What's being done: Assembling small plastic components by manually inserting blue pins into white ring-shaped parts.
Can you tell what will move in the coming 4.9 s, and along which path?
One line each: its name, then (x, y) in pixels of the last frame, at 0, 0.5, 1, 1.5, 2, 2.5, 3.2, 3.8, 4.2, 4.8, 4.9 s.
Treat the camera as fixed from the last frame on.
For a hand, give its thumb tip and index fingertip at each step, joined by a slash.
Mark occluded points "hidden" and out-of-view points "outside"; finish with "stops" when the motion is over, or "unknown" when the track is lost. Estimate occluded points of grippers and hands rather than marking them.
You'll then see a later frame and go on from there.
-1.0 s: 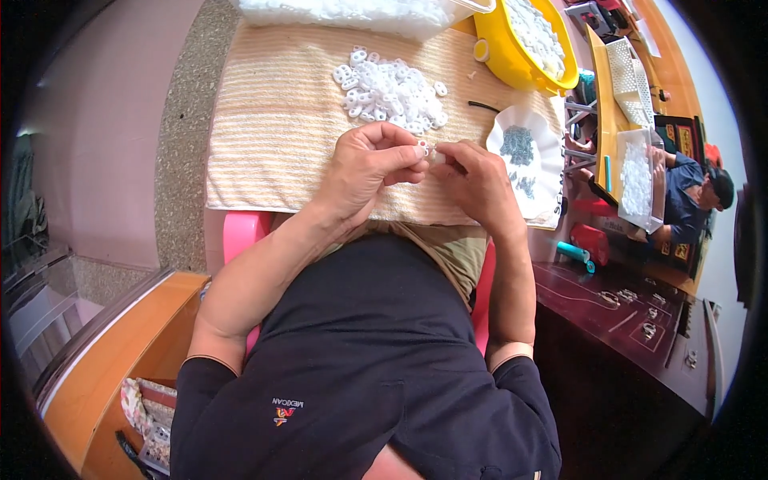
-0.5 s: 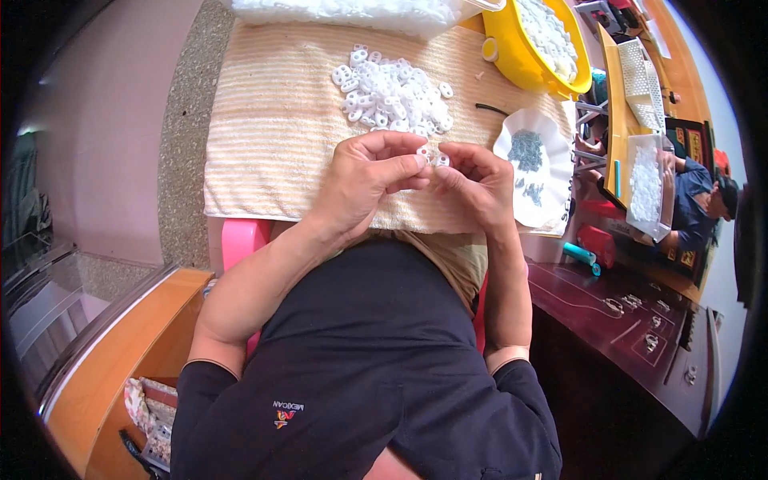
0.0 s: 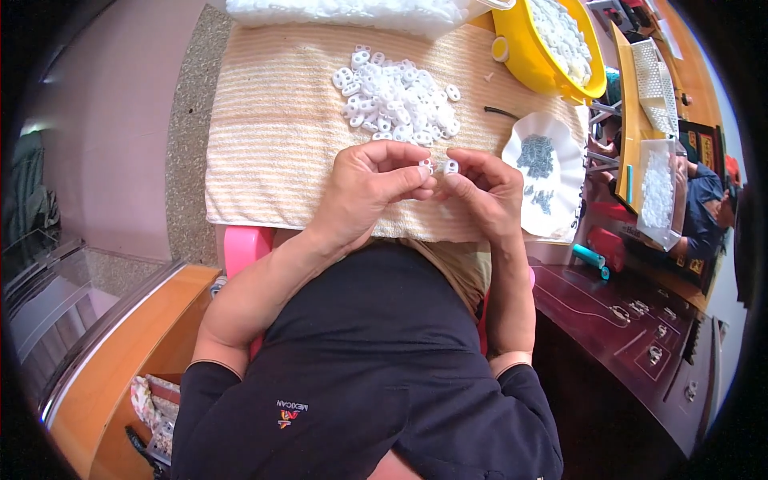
white oval plastic part: (428, 166) (426, 170) (428, 173) (429, 174) (429, 174) (433, 175) (438, 178) (442, 183) (442, 190) (450, 194) (451, 196)
white oval plastic part: (450, 167) (449, 170) (448, 171) (446, 172) (443, 173) (442, 174) (444, 177) (447, 182) (447, 190) (453, 194) (453, 196)
right hand: (448, 179)/(447, 155) (449, 180)/(445, 156) (448, 183)/(447, 157) (447, 186)/(445, 157) (446, 186)/(443, 156) (444, 187)/(442, 158) (447, 190)/(443, 162) (449, 195)/(443, 166) (448, 203)/(443, 172) (443, 207)/(449, 196) (444, 207)/(450, 197)

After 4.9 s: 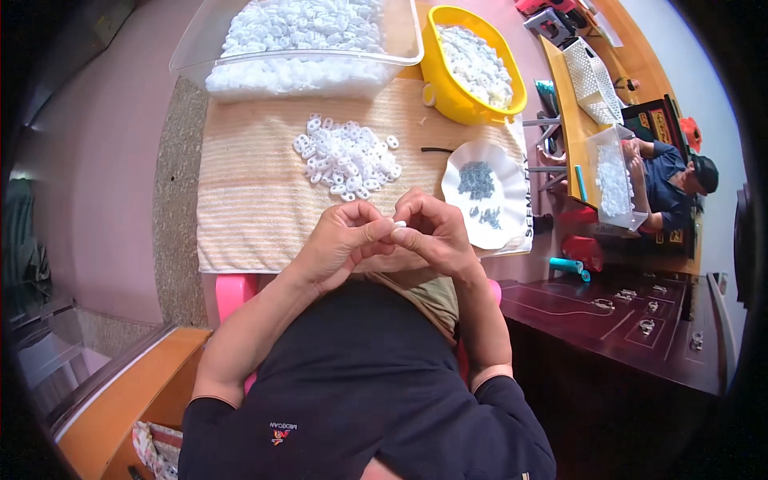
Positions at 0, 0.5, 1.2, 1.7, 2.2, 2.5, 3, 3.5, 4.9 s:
small table covered with a striped towel: (353, 163) (353, 163) (353, 163) (359, 156) (358, 149) (359, 146) stops
left hand: (385, 222)/(383, 225) (405, 249)/(399, 245) (380, 266)/(372, 251) (354, 258)/(358, 246) (354, 251)/(355, 243) (355, 249)/(359, 240) (353, 248)/(361, 239) (331, 304)/(332, 296) (262, 353)/(262, 344)
right hand: (394, 235)/(398, 225) (504, 164)/(507, 148) (414, 252)/(420, 230) (398, 265)/(394, 233) (404, 257)/(396, 229) (405, 251)/(397, 225) (402, 251)/(398, 228) (403, 258)/(401, 234) (474, 343)/(470, 336)

